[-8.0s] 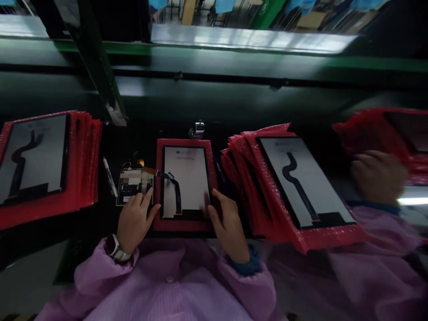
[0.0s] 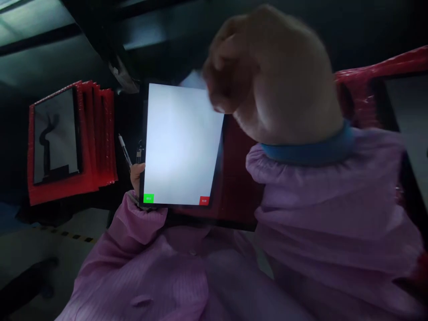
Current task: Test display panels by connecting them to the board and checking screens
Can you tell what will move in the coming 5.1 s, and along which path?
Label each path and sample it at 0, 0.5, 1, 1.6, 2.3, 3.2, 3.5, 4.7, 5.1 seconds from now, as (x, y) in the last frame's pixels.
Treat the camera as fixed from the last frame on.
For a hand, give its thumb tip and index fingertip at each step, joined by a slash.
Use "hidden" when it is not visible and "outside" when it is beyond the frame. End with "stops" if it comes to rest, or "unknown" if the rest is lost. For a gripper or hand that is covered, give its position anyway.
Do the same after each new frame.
display panel with black ribbon cable: (182, 145) (186, 140) (179, 145) (178, 143) (171, 143) (168, 145) (167, 145) (165, 150) (198, 162)
clear protective film: (195, 116) (224, 140) (246, 160) (288, 134) hidden hidden hidden hidden hidden
left hand: (148, 160)/(160, 156) (148, 158)/(156, 149) (139, 153)/(156, 142) (137, 153)/(156, 142) (131, 151)/(149, 134) (133, 158)/(149, 149) (133, 157)/(148, 150) (134, 156)/(148, 154) (205, 158)/(202, 127)

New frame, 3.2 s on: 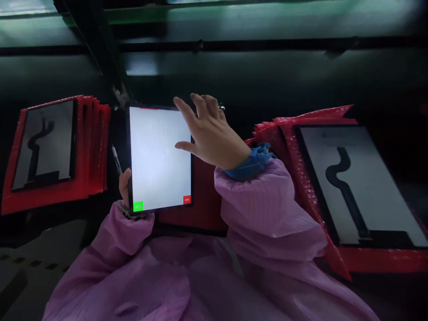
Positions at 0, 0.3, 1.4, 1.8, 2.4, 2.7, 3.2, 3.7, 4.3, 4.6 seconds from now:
display panel with black ribbon cable: (160, 159) (160, 159) (159, 163) (187, 174) (204, 178) (205, 180) (218, 180) (225, 169) (197, 173) (198, 173)
left hand: (129, 168)/(143, 162) (129, 167)/(142, 162) (132, 166)/(143, 165) (193, 170)/(191, 146) (156, 192)/(157, 181) (157, 193)/(160, 179) (167, 201)/(173, 187) (170, 198)/(178, 185) (161, 196)/(172, 188) (163, 160)/(168, 149)
right hand: (178, 141)/(173, 98) (167, 153)/(163, 99) (176, 118)/(181, 78) (182, 112)/(179, 114) (211, 116)/(204, 117) (214, 115)/(206, 117) (222, 114)/(217, 109) (247, 128)/(249, 103) (216, 139)/(219, 125) (182, 152)/(180, 151)

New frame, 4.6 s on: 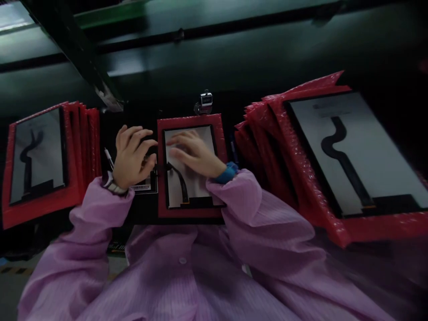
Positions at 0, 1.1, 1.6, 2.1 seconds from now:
orange flex connector cable: hidden hidden (160, 159) (145, 134)
left hand: (153, 157)/(157, 147) (162, 166)/(164, 170) (158, 158)/(158, 162) (160, 161)/(143, 129)
right hand: (171, 147)/(170, 147) (168, 167)/(170, 170) (167, 158)/(171, 166) (211, 115)/(210, 112)

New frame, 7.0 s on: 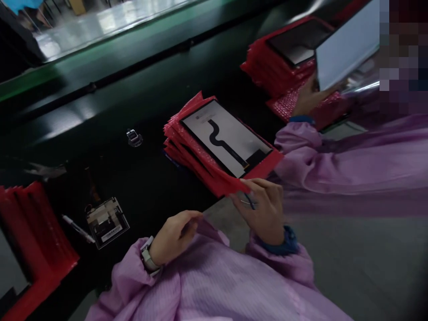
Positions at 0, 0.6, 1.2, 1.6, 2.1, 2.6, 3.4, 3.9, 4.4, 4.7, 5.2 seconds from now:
display panel with black ribbon cable: (226, 139) (210, 164) (149, 191) (154, 191) (153, 191) (147, 193) stops
red bubble-wrap sleeve: (226, 144) (209, 166) (148, 195) (153, 195) (153, 194) (146, 195) stops
orange flex connector cable: (92, 185) (92, 185) (92, 185) (92, 185) (92, 185) (92, 185) (89, 184) (90, 189) (117, 195) (123, 198) (129, 200)
left hand: (195, 223)/(203, 217) (207, 190)/(196, 186) (150, 220)/(146, 210) (152, 226)/(142, 215) (146, 238)/(136, 220) (132, 233)/(137, 217) (94, 191)/(79, 182) (90, 190)/(97, 190) (114, 196)/(119, 197) (122, 199)/(125, 203) (126, 202)/(130, 207)
right hand: (235, 190)/(238, 183) (197, 218)/(187, 217) (181, 198)/(178, 184) (180, 195)/(178, 184) (180, 200)/(175, 187) (169, 195)/(166, 186) (143, 205)/(131, 177) (132, 203)/(124, 172) (132, 191)/(132, 206) (133, 201)/(139, 205) (135, 202)/(139, 206)

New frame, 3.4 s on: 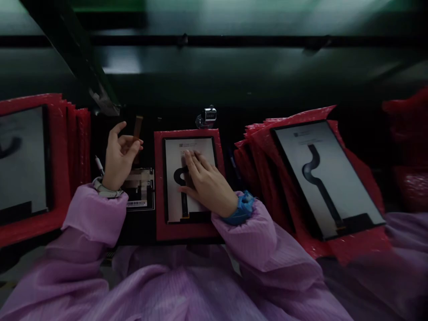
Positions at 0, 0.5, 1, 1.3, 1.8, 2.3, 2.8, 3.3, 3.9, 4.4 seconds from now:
orange flex connector cable: (137, 132) (142, 138) (163, 161) (167, 168) (171, 174) (172, 176) (172, 176) (174, 175) hidden hidden
left hand: (140, 143)/(128, 124) (143, 140)/(146, 144) (161, 162)/(164, 165) (168, 170)/(165, 175) (169, 176)/(167, 182) (171, 177)/(165, 185) (173, 178)/(166, 186) (174, 179)/(170, 185) (171, 177)/(170, 180) (171, 190)/(173, 178)
right hand: (176, 186)/(182, 151) (175, 180)/(187, 141) (192, 169)/(175, 183) (180, 179)/(182, 187) (179, 181)/(178, 186) (178, 180)/(178, 187) (176, 181)/(178, 187) (176, 182)/(176, 187) (173, 183)/(171, 185) (170, 190)/(164, 172)

